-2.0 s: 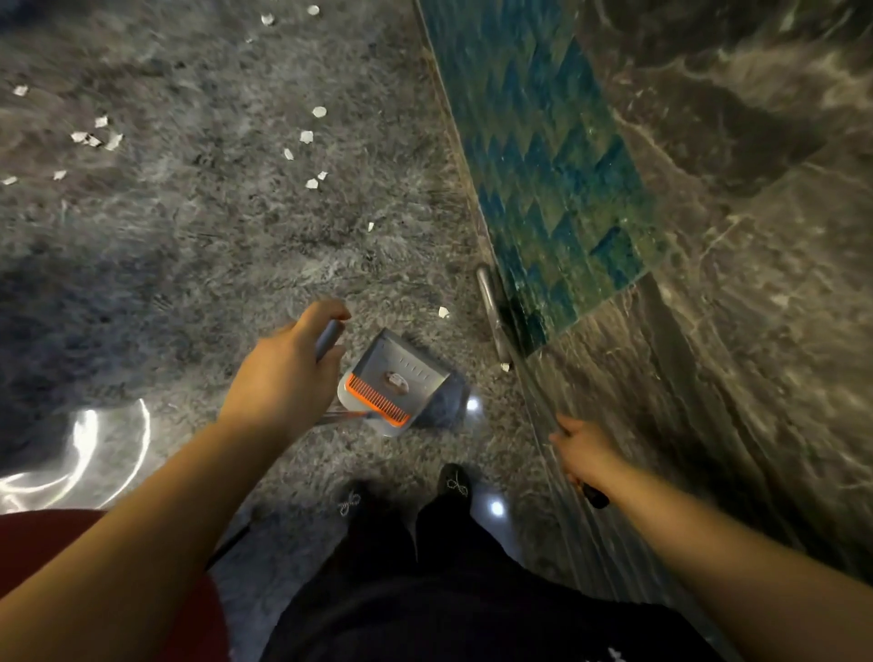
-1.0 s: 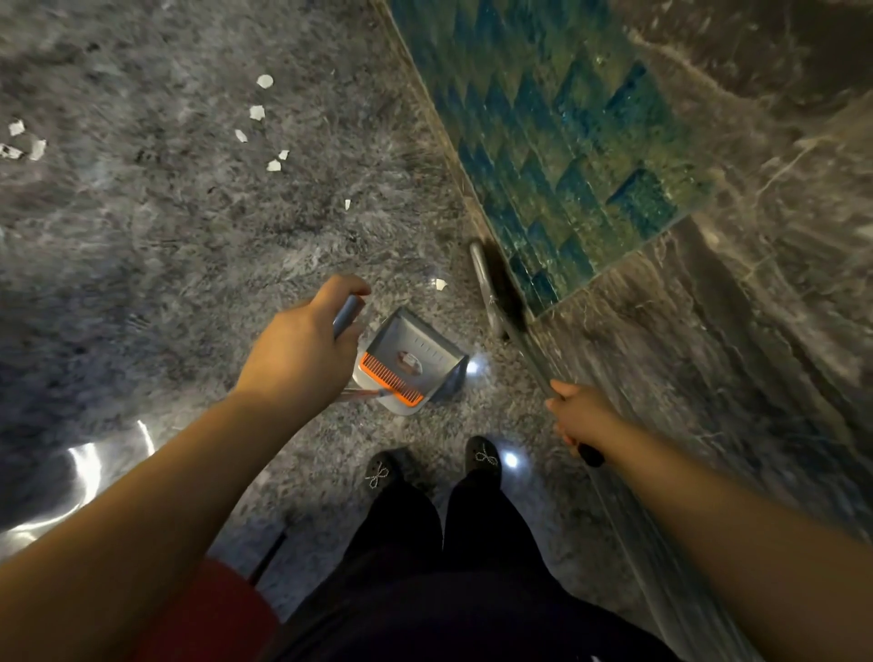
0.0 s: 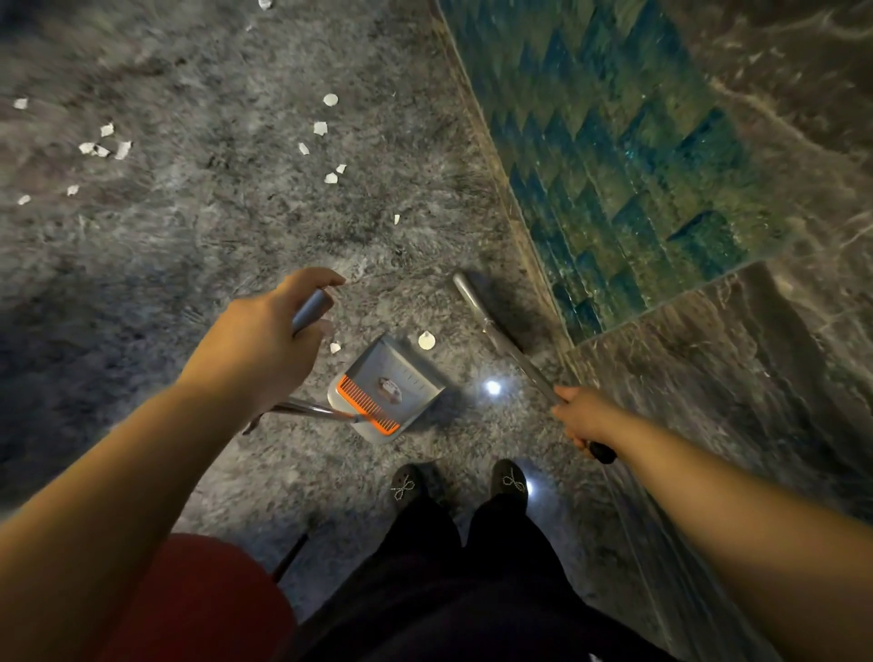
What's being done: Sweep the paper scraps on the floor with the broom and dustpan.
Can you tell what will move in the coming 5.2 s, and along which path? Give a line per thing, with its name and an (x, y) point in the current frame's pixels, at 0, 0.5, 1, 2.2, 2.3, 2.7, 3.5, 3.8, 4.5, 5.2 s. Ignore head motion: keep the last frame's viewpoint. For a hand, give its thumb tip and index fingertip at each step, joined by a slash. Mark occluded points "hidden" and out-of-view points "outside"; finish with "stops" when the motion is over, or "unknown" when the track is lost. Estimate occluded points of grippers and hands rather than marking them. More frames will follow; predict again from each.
gray dustpan with orange comb: (387, 389) (355, 387) (330, 403) (370, 288) (371, 286) (341, 306) (204, 386) (176, 405) (167, 280) (125, 205)
gray broom with metal handle: (507, 347) (478, 355) (394, 385) (414, 288) (412, 284) (389, 259) (310, 311) (278, 366) (289, 237) (261, 184)
left hand: (328, 320)/(339, 276) (322, 305)/(337, 266) (304, 324)/(321, 280) (335, 229)/(350, 187) (334, 234)/(346, 193) (241, 291)/(231, 234) (127, 343)/(113, 292) (102, 352)/(85, 303) (78, 240)/(70, 193) (21, 161)/(4, 108)
right hand: (554, 404)/(551, 385) (531, 414)/(526, 419) (472, 434)/(465, 440) (492, 306)/(481, 314) (494, 301)/(477, 304) (468, 271)/(459, 268) (364, 320)/(369, 324) (348, 348)/(342, 345) (351, 254)/(352, 248) (317, 173)/(319, 177)

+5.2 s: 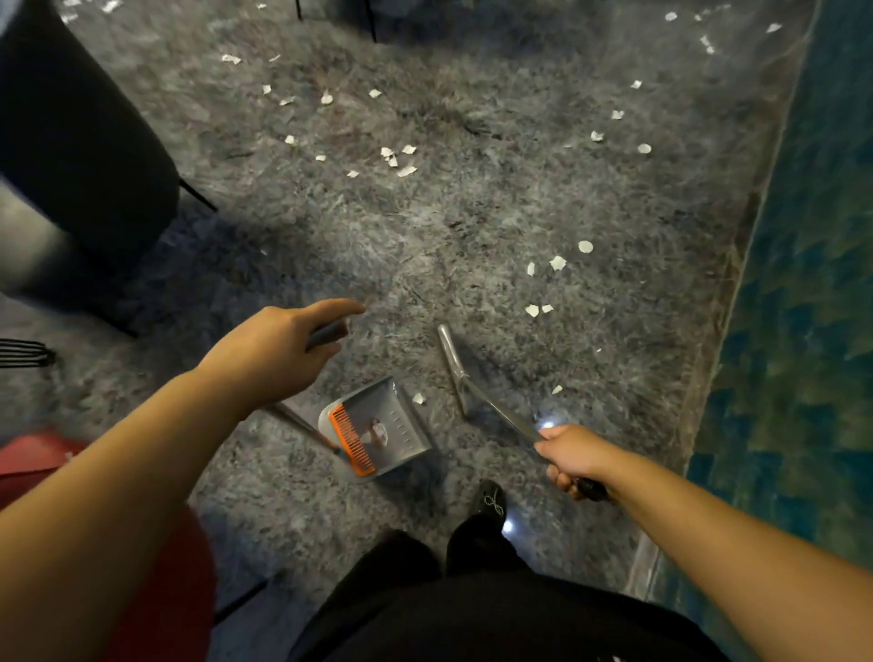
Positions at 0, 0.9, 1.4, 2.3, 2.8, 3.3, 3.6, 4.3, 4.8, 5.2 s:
gray dustpan with orange comb: (374, 430) (315, 404) (437, 349) (606, 279) (566, 262) (525, 210) (526, 172) (569, 113) (564, 107) (541, 108)
gray broom with metal handle: (484, 397) (399, 406) (533, 382) (649, 346) (602, 315) (596, 277) (605, 249) (664, 168) (616, 175) (562, 180)
round white paper scrap: (585, 247) (585, 247) (585, 247) (585, 247) (585, 247) (585, 247) (585, 247) (585, 247) (585, 201) (532, 222)
left hand: (336, 341)/(360, 297) (316, 312)/(337, 280) (434, 272)/(463, 249) (640, 225)/(686, 209) (596, 215)/(640, 199) (547, 147)/(582, 126) (542, 115)/(573, 96) (574, 63)/(604, 40) (580, 59)/(609, 38) (557, 64)/(587, 46)
right hand: (538, 444)/(536, 429) (454, 466)/(446, 456) (561, 454)/(553, 449) (667, 397)/(659, 393) (614, 375)/(604, 367) (604, 334)/(594, 329) (620, 290)/(608, 296) (685, 199)/(672, 208) (649, 202)/(639, 214) (596, 210)/(582, 218)

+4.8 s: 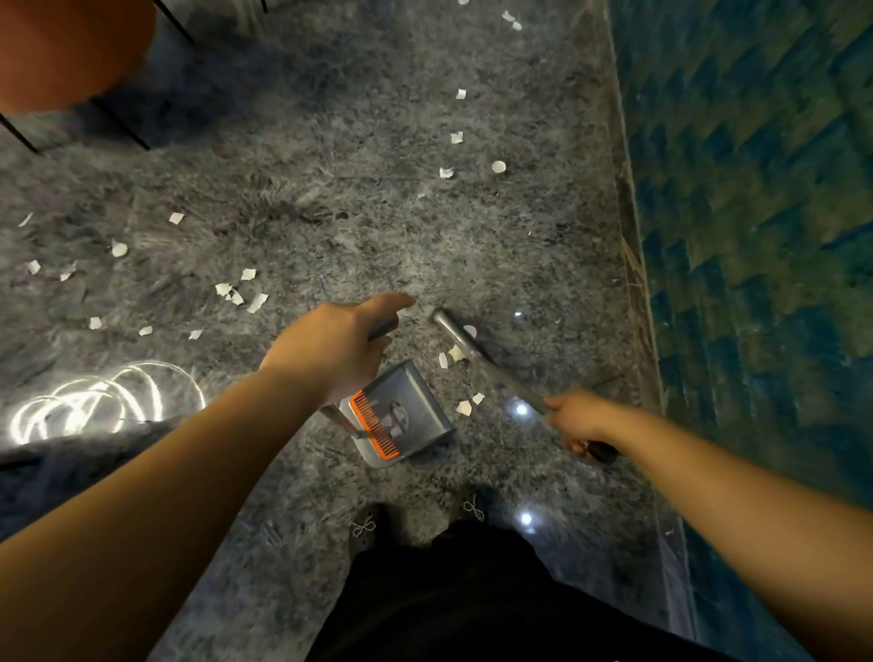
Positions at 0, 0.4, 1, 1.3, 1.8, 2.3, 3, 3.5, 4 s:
gray dustpan with orange comb: (394, 416) (362, 431) (320, 456) (311, 455) (297, 457) (323, 448) (492, 257) (478, 105) outside
gray broom with metal handle: (496, 371) (436, 437) (428, 452) (441, 438) (387, 459) (431, 434) (593, 280) (570, 142) (557, 43)
round white paper scrap: (469, 330) (422, 379) (422, 379) (422, 379) (356, 416) hidden hidden hidden hidden
left hand: (385, 328)/(410, 285) (356, 350)/(385, 311) (305, 369)/(334, 329) (301, 370)/(328, 340) (312, 365)/(333, 336) (311, 358)/(331, 324) (460, 175)/(475, 143) (433, 36)/(441, 2) outside
right hand: (551, 415)/(544, 413) (497, 488)/(483, 483) (481, 532)/(465, 515) (473, 503)/(470, 500) (450, 522)/(440, 506) (474, 505)/(465, 486) (637, 334)/(627, 321) (610, 181)/(599, 183) (584, 70)/(577, 76)

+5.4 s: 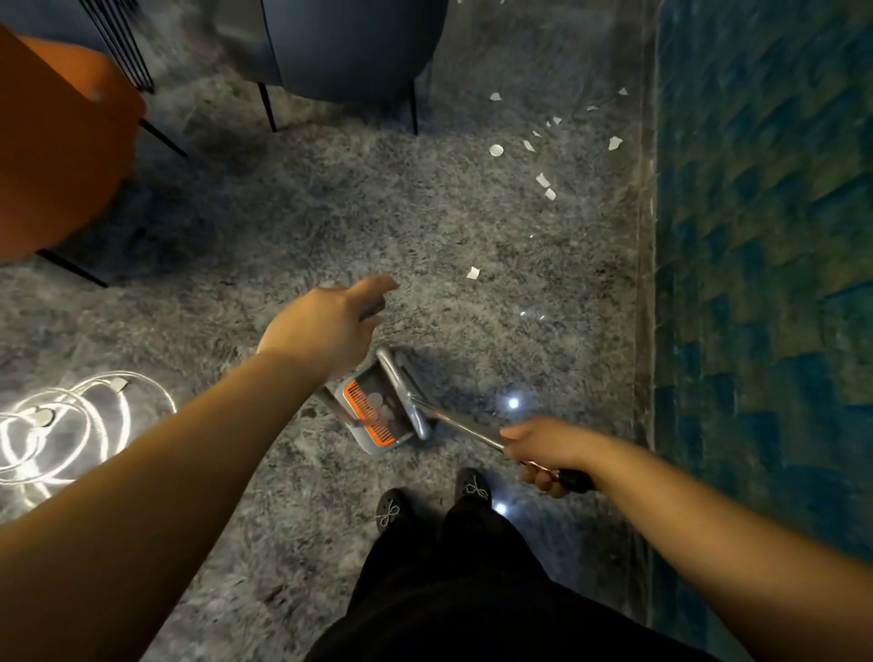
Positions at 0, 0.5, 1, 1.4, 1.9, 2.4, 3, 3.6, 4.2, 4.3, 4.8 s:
gray dustpan with orange comb: (378, 408) (345, 390) (391, 272) (441, 205) (446, 178) (404, 206) (180, 369) outside outside outside outside
gray broom with metal handle: (443, 416) (444, 378) (485, 265) (529, 202) (495, 204) (453, 224) (287, 326) (66, 495) outside outside outside
square white paper scrap: (473, 273) (473, 273) (473, 273) (473, 273) (443, 293) hidden hidden hidden hidden hidden hidden
left hand: (378, 312)/(391, 276) (320, 312)/(328, 279) (359, 205)/(366, 175) (423, 136)/(431, 106) (431, 107)/(440, 78) (370, 142)/(373, 110) (97, 333)/(80, 288) outside outside outside outside
right hand: (507, 448)/(496, 436) (501, 421)/(490, 404) (532, 305)/(521, 299) (572, 230)/(561, 237) (545, 223)/(527, 222) (510, 234)/(498, 233) (355, 326)/(351, 312) (134, 460)/(134, 441) (2, 475)/(25, 471) outside/(25, 476) outside

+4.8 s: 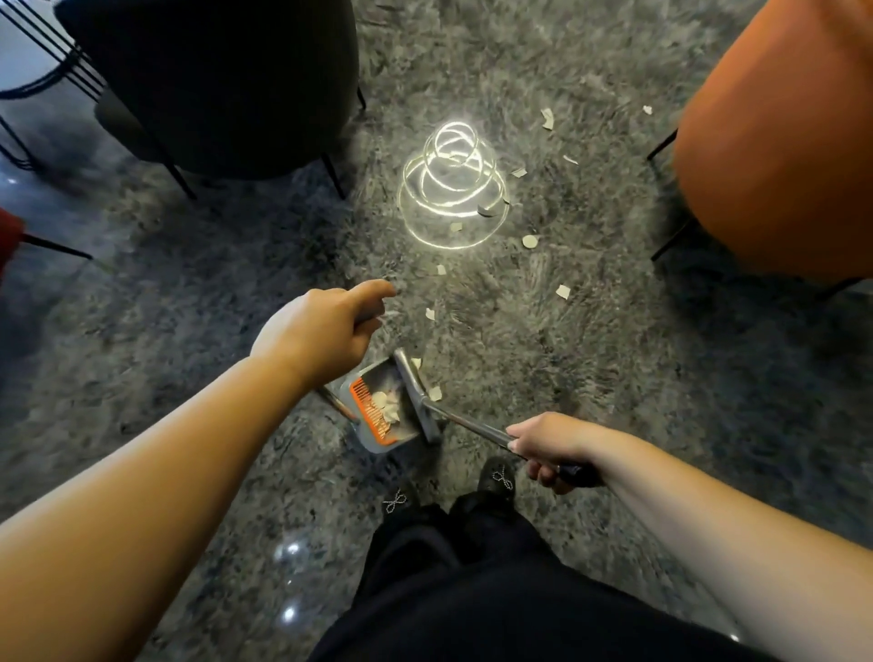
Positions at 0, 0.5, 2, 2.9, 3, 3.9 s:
gray dustpan with orange comb: (385, 407) (327, 388) (311, 196) (270, 186) (265, 185) (370, 69)
gray broom with metal handle: (450, 416) (414, 396) (381, 258) (356, 235) (339, 237) (460, 123)
left hand: (375, 317)/(391, 282) (296, 315)/(311, 281) (328, 117)/(347, 89) (286, 111)/(309, 82) (281, 110)/(302, 82) outside
right hand: (510, 442)/(500, 436) (472, 436)/(471, 444) (421, 286)/(422, 283) (384, 263)/(388, 267) (375, 267)/(380, 266) (478, 153)/(492, 156)

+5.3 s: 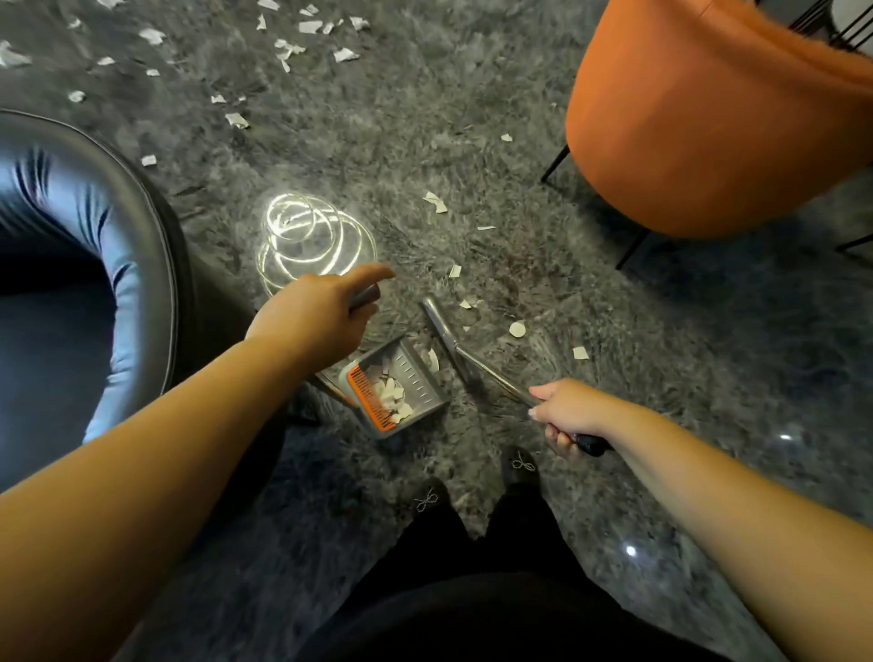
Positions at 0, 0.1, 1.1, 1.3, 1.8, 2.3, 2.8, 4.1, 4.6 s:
gray dustpan with orange comb: (393, 389) (392, 388) (417, 299) (435, 248) (429, 185) (409, 190) (481, 211) (544, 215) (524, 184)
gray broom with metal handle: (479, 364) (478, 370) (512, 282) (522, 242) (493, 222) (466, 241) (567, 258) (570, 288) (558, 257)
left hand: (373, 304)/(389, 263) (373, 303)/(389, 264) (389, 219)/(401, 185) (409, 163)/(427, 130) (424, 100)/(444, 69) (406, 112)/(428, 84) (498, 129)/(528, 107) (589, 144)/(619, 124) (529, 116)/(562, 88)
right hand: (530, 410)/(528, 383) (523, 412)/(519, 386) (562, 332)/(561, 314) (570, 280)/(568, 266) (536, 249)/(527, 251) (517, 290)/(517, 278) (595, 315)/(600, 306) (602, 339)/(597, 328) (603, 303)/(598, 293)

